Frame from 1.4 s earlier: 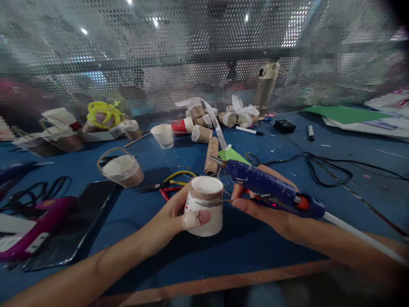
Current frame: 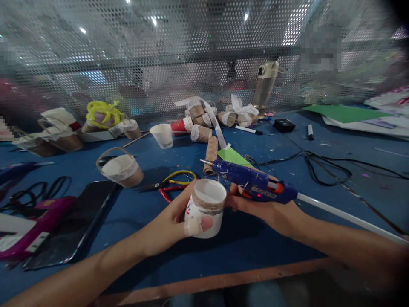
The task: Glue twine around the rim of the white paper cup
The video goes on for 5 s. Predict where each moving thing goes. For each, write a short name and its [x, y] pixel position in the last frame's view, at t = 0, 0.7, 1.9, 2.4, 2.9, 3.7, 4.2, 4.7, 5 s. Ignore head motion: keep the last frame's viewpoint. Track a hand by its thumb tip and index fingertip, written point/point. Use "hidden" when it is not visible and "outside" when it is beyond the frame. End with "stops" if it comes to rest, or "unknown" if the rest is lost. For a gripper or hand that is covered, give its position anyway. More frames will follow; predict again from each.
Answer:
white paper cup with red print: [206, 209] [197, 208] [188, 202] [188, 200] [188, 194] [186, 196] [183, 201] stops
blue hot glue gun: [253, 182] [255, 181] [276, 205] [274, 203] [271, 212] [270, 210] [270, 206] [272, 210] [268, 207]
left hand: [215, 219]/[219, 190] [192, 203]/[214, 193] [182, 204]/[206, 192] [182, 206]/[199, 180] [187, 204]/[190, 176] [181, 205]/[190, 174] [175, 210]/[199, 185] [178, 210]/[204, 190] [176, 207]/[203, 186]
right hand: [227, 202]/[235, 196] [230, 201]/[235, 188] [244, 214]/[260, 213] [248, 205]/[270, 207] [253, 209]/[269, 209] [253, 207]/[272, 207] [250, 205]/[272, 207] [251, 210]/[271, 211] [250, 206]/[270, 207]

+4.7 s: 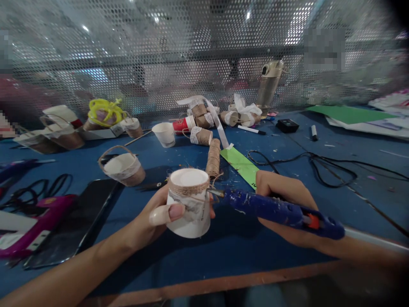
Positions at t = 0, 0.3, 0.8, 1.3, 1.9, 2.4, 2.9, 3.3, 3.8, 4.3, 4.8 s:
white paper cup with red print: [189, 203] [188, 201] [202, 205] [205, 203] [205, 206] [207, 211] [208, 214] [210, 217] [214, 214] [212, 204] [206, 201]
blue hot glue gun: [278, 211] [274, 209] [269, 193] [273, 188] [273, 181] [267, 181] [261, 182] [259, 184] [256, 177] [258, 180] [261, 186]
left hand: [183, 210]/[208, 190] [180, 207]/[207, 186] [199, 210]/[213, 184] [207, 208]/[215, 182] [209, 211]/[215, 185] [208, 220]/[218, 193] [207, 223]/[218, 195] [211, 229]/[221, 201] [214, 220]/[223, 194] [223, 213]/[225, 186] [213, 204]/[218, 183]
right hand: [256, 211]/[277, 212] [255, 207]/[276, 209] [237, 213]/[242, 193] [236, 210]/[242, 202] [238, 202]/[240, 198] [236, 202]/[241, 201] [232, 203]/[241, 198] [234, 208]/[246, 199] [232, 199]/[234, 192] [231, 200]/[241, 184] [234, 207]/[240, 190]

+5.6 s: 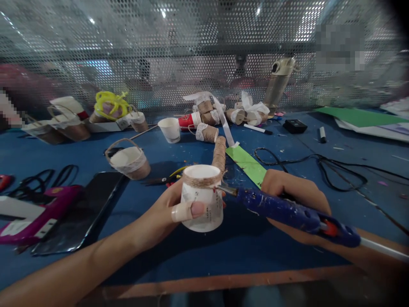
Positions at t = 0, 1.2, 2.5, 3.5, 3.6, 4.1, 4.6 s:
white paper cup with red print: [202, 199] [199, 190] [197, 197] [209, 200] [209, 200] [210, 207] [212, 210]
blue hot glue gun: [291, 216] [285, 219] [281, 203] [273, 180] [275, 181] [283, 179] [275, 179]
left hand: [205, 209]/[217, 188] [215, 204]/[206, 170] [202, 212]/[214, 188] [223, 211]/[221, 184] [222, 210]/[221, 184] [219, 218]/[226, 198] [216, 221]/[229, 198]
right hand: [262, 211]/[280, 212] [264, 211]/[281, 213] [263, 201]/[285, 205] [240, 206]/[246, 199] [244, 202]/[249, 198] [244, 196]/[254, 191] [242, 198]/[247, 196]

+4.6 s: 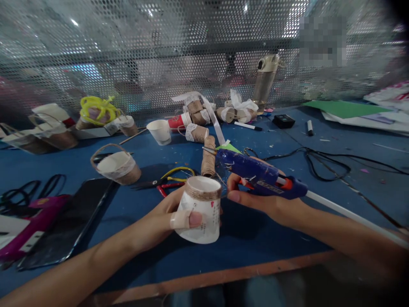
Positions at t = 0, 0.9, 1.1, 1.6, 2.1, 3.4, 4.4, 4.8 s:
white paper cup with red print: [200, 210] [201, 212] [203, 213] [199, 203] [190, 215] [196, 210] [183, 188] [187, 189]
blue hot glue gun: [259, 175] [249, 177] [252, 176] [251, 187] [239, 176] [239, 165] [283, 179] [285, 191]
left hand: [202, 220]/[217, 197] [204, 223]/[216, 194] [203, 224]/[218, 196] [201, 201]/[215, 178] [191, 226]/[212, 187] [198, 228]/[213, 191] [175, 175]/[198, 173] [188, 195]/[198, 175]
right hand: [229, 196]/[234, 193] [224, 199]/[231, 187] [227, 200]/[232, 186] [225, 224]/[220, 177] [224, 190]/[219, 175] [222, 182]/[225, 182] [241, 196]/[251, 187] [256, 209]/[262, 200]

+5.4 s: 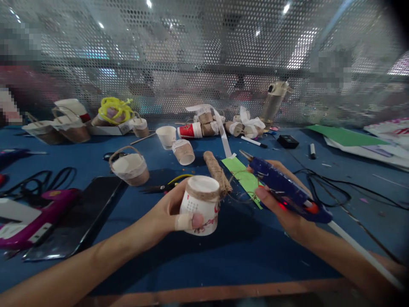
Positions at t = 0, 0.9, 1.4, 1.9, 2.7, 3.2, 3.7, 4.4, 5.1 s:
white paper cup with red print: [201, 206] [197, 202] [196, 199] [197, 199] [197, 199] [195, 199] [196, 201] stops
blue hot glue gun: [286, 189] [272, 221] [267, 220] [267, 223] [267, 229] [266, 222] [266, 229] [266, 232] [266, 234]
left hand: [207, 221]/[211, 190] [208, 216]/[204, 182] [208, 209]/[200, 181] [209, 209]/[202, 182] [208, 210]/[201, 181] [206, 208]/[202, 184] [207, 212]/[206, 190] [208, 219]/[208, 193] [207, 217]/[206, 190]
right hand: [258, 189]/[260, 177] [253, 219]/[269, 222] [252, 224]/[260, 220] [253, 220]/[266, 220] [255, 222]/[268, 224] [254, 223]/[269, 219] [254, 224]/[266, 220] [253, 223]/[267, 225] [253, 227]/[267, 226]

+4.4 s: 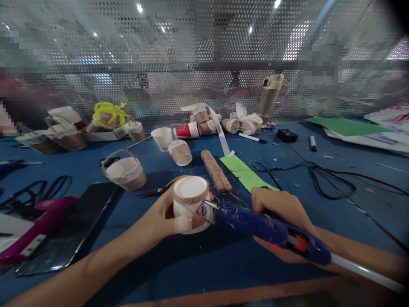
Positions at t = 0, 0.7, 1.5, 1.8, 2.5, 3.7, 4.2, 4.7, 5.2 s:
white paper cup with red print: [192, 205] [193, 205] [192, 205] [191, 205] [192, 209] [195, 203] [201, 204] stops
blue hot glue gun: [268, 230] [268, 232] [270, 229] [269, 224] [271, 229] [272, 205] [254, 224] [248, 242] [259, 235]
left hand: [206, 220]/[206, 193] [205, 218]/[203, 190] [204, 220]/[201, 184] [203, 221]/[199, 182] [200, 226]/[206, 193] [207, 215]/[206, 188] [217, 218]/[211, 191] [219, 225]/[212, 191] [219, 219]/[212, 192]
right hand: [254, 221]/[269, 223] [255, 226]/[269, 224] [255, 218]/[272, 221] [257, 222]/[271, 218] [254, 218]/[272, 220] [245, 214]/[250, 208] [228, 239]/[234, 216] [236, 230]/[241, 231] [238, 234]/[244, 223]

